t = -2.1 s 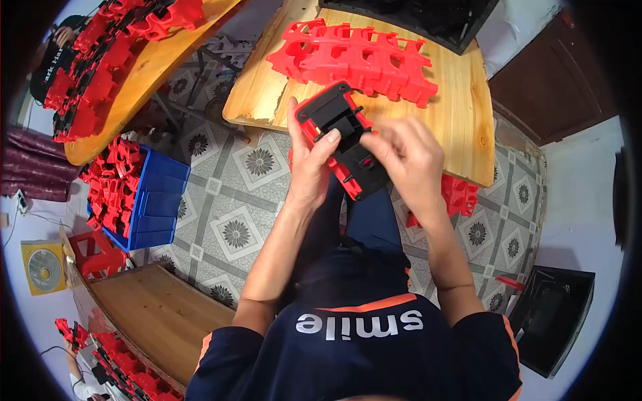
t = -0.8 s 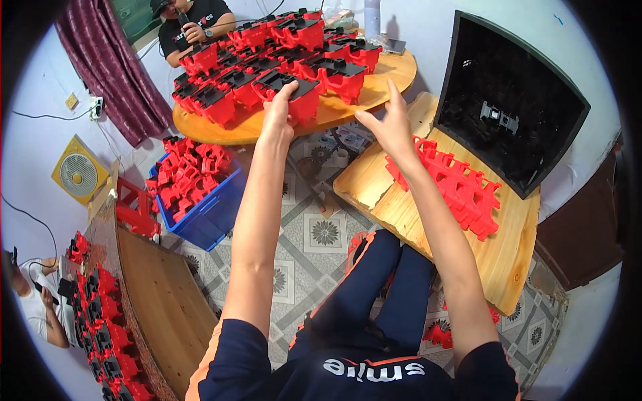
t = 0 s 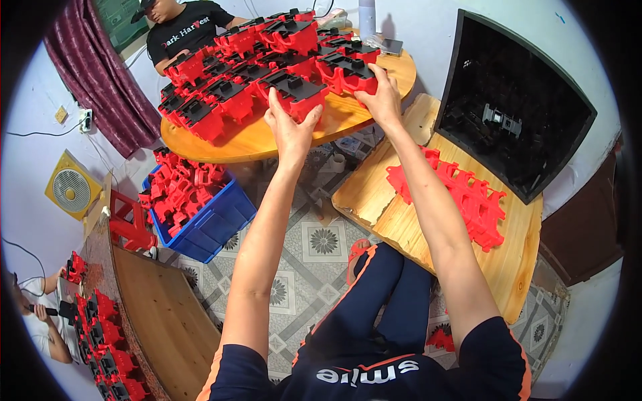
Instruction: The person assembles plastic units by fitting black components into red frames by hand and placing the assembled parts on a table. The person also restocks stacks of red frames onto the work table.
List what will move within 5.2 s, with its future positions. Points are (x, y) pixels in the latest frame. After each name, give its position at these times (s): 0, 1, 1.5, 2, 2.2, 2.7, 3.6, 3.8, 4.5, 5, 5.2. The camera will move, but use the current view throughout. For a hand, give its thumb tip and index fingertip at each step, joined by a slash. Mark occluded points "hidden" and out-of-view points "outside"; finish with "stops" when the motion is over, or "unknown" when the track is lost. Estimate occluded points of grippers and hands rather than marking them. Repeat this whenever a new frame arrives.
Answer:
red plastic frame: (491, 221) (514, 231) (471, 240) (447, 224) (450, 216) (433, 238) (275, 143) (267, 129) (237, 123) hidden hidden
black plastic base plate: hidden hidden hidden (520, 172) (496, 223) (455, 229) (272, 122) (259, 111) (242, 105) hidden hidden
red plastic frame: (475, 208) (475, 208) (475, 208) (475, 208) (475, 208) (475, 208) (475, 208) (475, 208) (475, 208) (477, 209) (500, 211)
left hand: (320, 110)/(269, 90) (468, 229)/(479, 212) (469, 242)/(441, 204) (446, 230)/(414, 193) (450, 230)/(415, 188) (447, 249)/(412, 196) (302, 150)/(245, 132) (290, 124)/(252, 113) (269, 106)/(246, 100) (459, 222)/(467, 204) (482, 235)/(477, 185)
right hand: (357, 92)/(372, 64) (507, 252)/(507, 249) (530, 177)/(528, 170) (528, 184)/(534, 182) (500, 241)/(509, 237) (455, 259)/(473, 248) (295, 132)/(315, 124) (297, 103)/(305, 113) (380, 184)/(378, 179) (470, 227)/(473, 222) (497, 249)/(503, 245)

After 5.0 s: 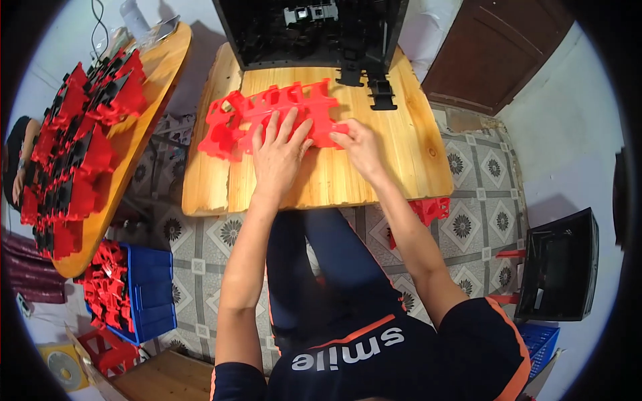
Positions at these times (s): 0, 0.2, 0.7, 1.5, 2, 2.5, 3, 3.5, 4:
red plastic frame: (321, 113) (342, 100) (306, 176) (294, 207) (287, 230) (285, 228) (167, 293) hidden hidden
black plastic base plate: (381, 92) (381, 92) (385, 80) (374, 142) (300, 219) (298, 224) (176, 302) hidden hidden
left hand: (309, 141)/(304, 117) (338, 139)/(295, 93) (297, 195)/(275, 164) (281, 220)/(259, 191) (287, 229)/(265, 186) (307, 229)/(252, 194) (217, 312)/(163, 320) (95, 357)/(98, 364) (195, 214)/(173, 199)
right hand: (327, 135)/(328, 127) (370, 139)/(374, 131) (379, 85)/(390, 80) (379, 156)/(380, 144) (332, 237)/(316, 223) (294, 186)/(290, 162) (170, 275)/(152, 246) (293, 241)/(287, 236) (303, 125)/(311, 108)

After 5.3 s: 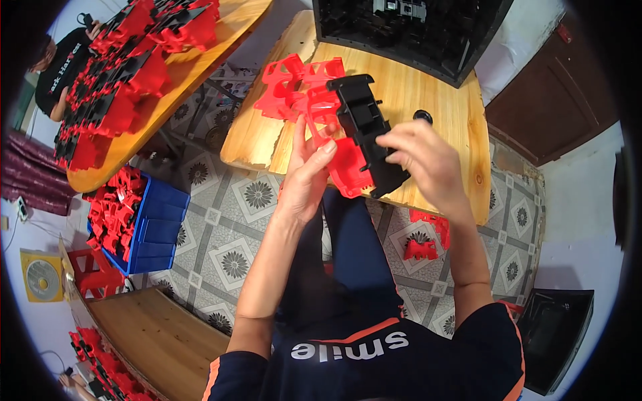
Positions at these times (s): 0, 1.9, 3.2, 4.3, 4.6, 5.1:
red plastic frame: (336, 145) (79, 305) hidden hidden hidden hidden
black plastic base plate: (367, 132) (71, 303) hidden hidden hidden hidden
red plastic frame: (321, 78) (321, 78) (340, 143) (315, 183) (297, 181) (296, 203)
black plastic base plate: hidden hidden (400, 6) (378, 124) (370, 141) (310, 183)
left hand: (333, 144)/(305, 117) (61, 311)/(69, 314) (334, 152)/(310, 123) (298, 194)/(278, 168) (284, 198)/(262, 170) (303, 212)/(260, 172)
right hand: (396, 152)/(385, 137) (308, 220)/(303, 219) (403, 12)/(406, 3) (378, 111)/(359, 105) (384, 145)/(383, 135) (323, 205)/(341, 194)

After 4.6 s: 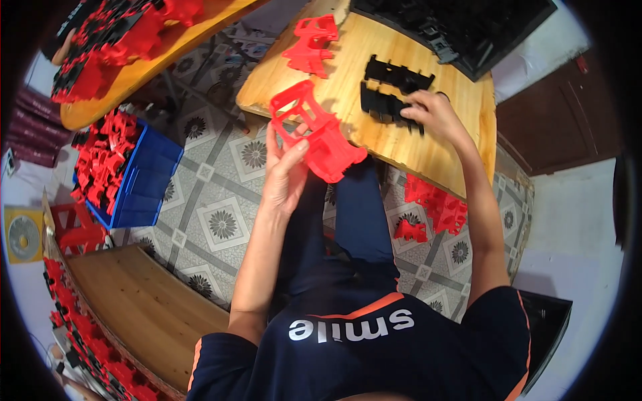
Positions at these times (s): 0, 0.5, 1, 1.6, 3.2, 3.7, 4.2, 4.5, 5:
red plastic frame: (317, 131) (316, 153) (299, 153) (73, 201) hidden hidden hidden hidden hidden
black plastic base plate: (391, 107) (339, 130) (323, 141) (63, 199) hidden hidden hidden hidden hidden
red plastic frame: (312, 45) (312, 45) (312, 45) (312, 45) (312, 45) (303, 45) (307, 106) (308, 116) (308, 118)
black plastic base plate: (399, 75) (399, 75) (399, 75) (399, 75) (397, 108) (385, 108) (371, 94) (336, 113) (333, 116)
left hand: (306, 143)/(279, 117) (330, 157)/(280, 117) (314, 139)/(272, 105) (82, 197)/(74, 208) (111, 151)/(107, 146) (308, 41)/(289, 32) (267, 94)/(308, 90) (291, 101)/(311, 86) (304, 108)/(305, 83)
right hand: (404, 113)/(404, 104) (350, 153)/(370, 144) (333, 111)/(331, 83) (228, 163)/(222, 134) (406, 121)/(420, 98) (368, 109)/(374, 98) (386, 123)/(376, 106) (356, 159)/(340, 143) (351, 159)/(338, 147)

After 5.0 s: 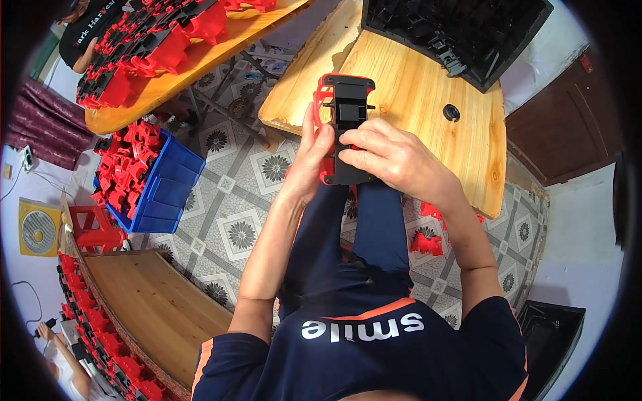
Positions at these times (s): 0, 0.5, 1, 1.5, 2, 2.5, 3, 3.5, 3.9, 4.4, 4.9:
red plastic frame: (327, 130) (313, 142) (192, 209) outside hidden hidden hidden hidden hidden hidden hidden
black plastic base plate: (350, 128) (335, 135) (226, 171) outside hidden hidden hidden hidden hidden hidden hidden
long stack of red frames: hidden hidden hidden hidden hidden hidden (505, 176) (495, 146) (483, 145) (476, 143) (499, 140)
left hand: (323, 120)/(324, 98) (337, 156)/(308, 112) (232, 231)/(163, 209) outside outside (175, 181)/(179, 174) (267, 151)/(259, 112) (506, 117)/(508, 98) (496, 119)/(491, 92) (488, 117)/(482, 90) (506, 108)/(499, 92)
right hand: (366, 167)/(354, 155) (338, 98)/(333, 89) (252, 148)/(221, 120) (247, 162)/(239, 159) (302, 148)/(296, 141) (326, 187)/(318, 183) (421, 231)/(419, 225) (483, 183)/(493, 184) (483, 170)/(493, 184) (478, 163)/(481, 175) (508, 172)/(513, 185)

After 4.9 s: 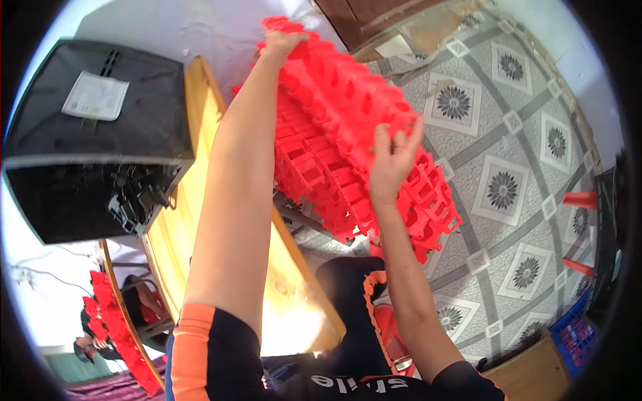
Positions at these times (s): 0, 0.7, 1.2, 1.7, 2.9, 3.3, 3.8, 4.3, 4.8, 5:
long stack of red frames: (339, 92) (193, 335) (184, 320) (182, 315) (174, 337) (197, 284) (188, 288) stops
red plastic frame: hidden hidden hidden hidden (198, 306) (209, 274) (179, 336) (212, 366) (224, 369) (227, 366)
black plastic base plate: hidden hidden hidden hidden hidden hidden hidden (140, 227) (246, 308) (255, 289)
left hand: (311, 36)/(289, 34) (148, 298)/(137, 292) (177, 316)/(155, 300) (167, 307)/(154, 305) (226, 344)/(221, 333) (235, 299)/(194, 283) (166, 351)/(170, 315) (193, 382)/(195, 344) (206, 382)/(199, 349) (210, 378)/(202, 346)
right hand: (382, 131)/(419, 119) (227, 345)/(226, 313) (212, 299)/(225, 258) (216, 325)/(221, 291) (175, 346)/(163, 346) (226, 274)/(226, 261) (145, 276)/(142, 265) (157, 216)/(146, 192) (272, 327)/(259, 313) (249, 282)/(234, 273)

